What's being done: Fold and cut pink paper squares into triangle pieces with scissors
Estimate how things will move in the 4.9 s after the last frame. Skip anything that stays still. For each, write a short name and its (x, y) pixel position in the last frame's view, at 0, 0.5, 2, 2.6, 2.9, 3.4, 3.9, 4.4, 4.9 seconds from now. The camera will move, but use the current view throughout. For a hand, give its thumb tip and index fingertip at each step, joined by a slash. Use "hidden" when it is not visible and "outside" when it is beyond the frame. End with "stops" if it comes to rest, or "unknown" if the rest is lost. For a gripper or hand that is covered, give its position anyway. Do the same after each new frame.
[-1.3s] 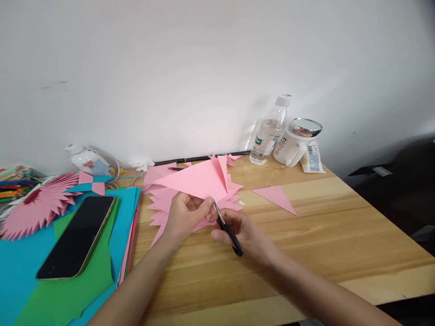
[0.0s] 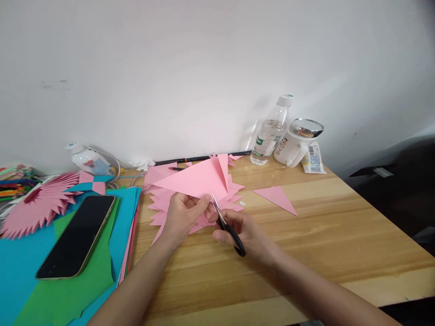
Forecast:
folded pink paper sheet: (204, 178) (205, 179) (205, 180) (206, 179) (208, 180) (208, 180) (208, 181) (209, 180) (213, 184)

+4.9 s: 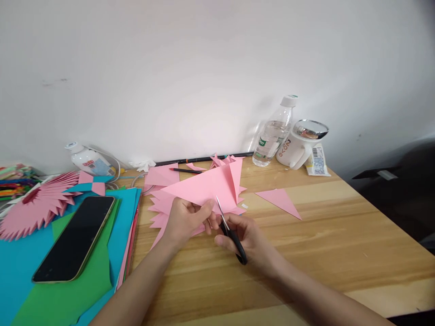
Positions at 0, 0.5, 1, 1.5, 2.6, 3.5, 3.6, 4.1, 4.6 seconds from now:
left hand: (220, 201)/(216, 220) (219, 202)/(220, 218) (220, 202)/(220, 219) (221, 204)/(219, 218) (222, 203)/(219, 220) (212, 194)/(211, 203) (214, 197)/(214, 208) (218, 200)/(218, 216) (218, 200)/(218, 216)

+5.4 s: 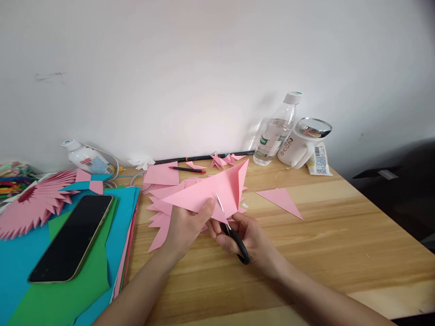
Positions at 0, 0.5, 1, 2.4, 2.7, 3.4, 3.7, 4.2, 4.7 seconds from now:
folded pink paper sheet: (220, 192) (220, 192) (220, 192) (219, 191) (224, 192) (225, 192) (227, 192) (229, 194) (230, 194)
left hand: (216, 200)/(219, 218) (216, 199)/(219, 217) (216, 200)/(218, 218) (213, 195)/(220, 218) (219, 197)/(217, 224) (219, 197)/(214, 234) stops
right hand: (216, 244)/(223, 233) (215, 244)/(223, 234) (215, 241)/(221, 233) (221, 242)/(222, 224) (223, 241)/(217, 228) (218, 240)/(219, 228) (218, 245)/(221, 232) (219, 245)/(221, 231) (217, 245)/(224, 233)

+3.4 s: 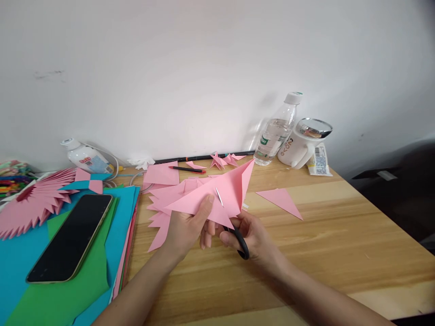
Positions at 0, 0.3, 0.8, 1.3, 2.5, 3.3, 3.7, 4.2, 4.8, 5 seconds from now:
folded pink paper sheet: (226, 192) (227, 192) (229, 194) (230, 194) (233, 195) (234, 194) (233, 194) (234, 194) (251, 197) (252, 197)
right hand: (219, 240)/(219, 228) (218, 245)/(222, 232) (219, 245)/(221, 231) (217, 245)/(225, 233) (220, 242)/(220, 219) (221, 239)/(218, 220) (219, 240)/(227, 224) (216, 241)/(229, 226) (221, 241)/(214, 222) (222, 241)/(213, 220)

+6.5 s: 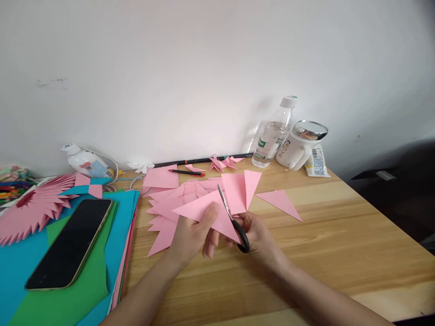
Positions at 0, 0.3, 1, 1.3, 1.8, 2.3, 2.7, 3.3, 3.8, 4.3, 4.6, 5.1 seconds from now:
black-handled scissors: (235, 224) (241, 212) (271, 192) (314, 178) (256, 185) (269, 183) (257, 203) (257, 187) (254, 190) (237, 214) (231, 220) (235, 221)
folded pink paper sheet: (240, 190) (240, 190) (240, 190) (240, 190) (251, 189) (243, 188) (242, 222) (236, 212) (234, 214) (206, 180) (205, 176) (212, 179)
pink paper triangle: (207, 210) (204, 202) (229, 181) (273, 176) (276, 183) (281, 193) stops
left hand: (221, 205)/(215, 241) (211, 197)/(211, 227) (192, 185)/(210, 205) (221, 203)/(221, 204) (219, 202)/(220, 205) (199, 187)/(211, 192) (215, 198)/(226, 198) (230, 217)/(232, 211) (231, 221)/(234, 201) (201, 194)/(196, 172) (197, 193)/(191, 170) (205, 200)/(199, 176)
right hand: (221, 241)/(223, 223) (229, 213)/(227, 205) (249, 190)/(255, 183) (293, 182)/(298, 174) (253, 191)/(259, 187) (259, 184)/(256, 177) (254, 197)/(240, 198) (234, 201)/(239, 177) (231, 200)/(236, 182) (223, 232)/(222, 208) (221, 237)/(213, 220) (225, 232)/(220, 221)

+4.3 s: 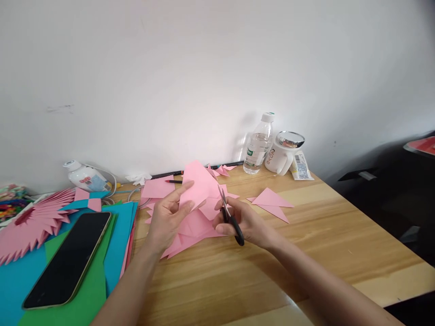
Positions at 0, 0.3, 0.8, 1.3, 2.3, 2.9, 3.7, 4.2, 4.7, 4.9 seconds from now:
black-handled scissors: (230, 218) (225, 224) (228, 225) stops
folded pink paper sheet: (200, 188) (200, 184) (207, 187) stops
left hand: (197, 201)/(192, 181) (194, 201)/(187, 180) (201, 207)/(195, 185) (203, 209)/(200, 187) stops
right hand: (218, 235)/(217, 214) (216, 240)/(209, 225) (219, 234)/(215, 225) stops

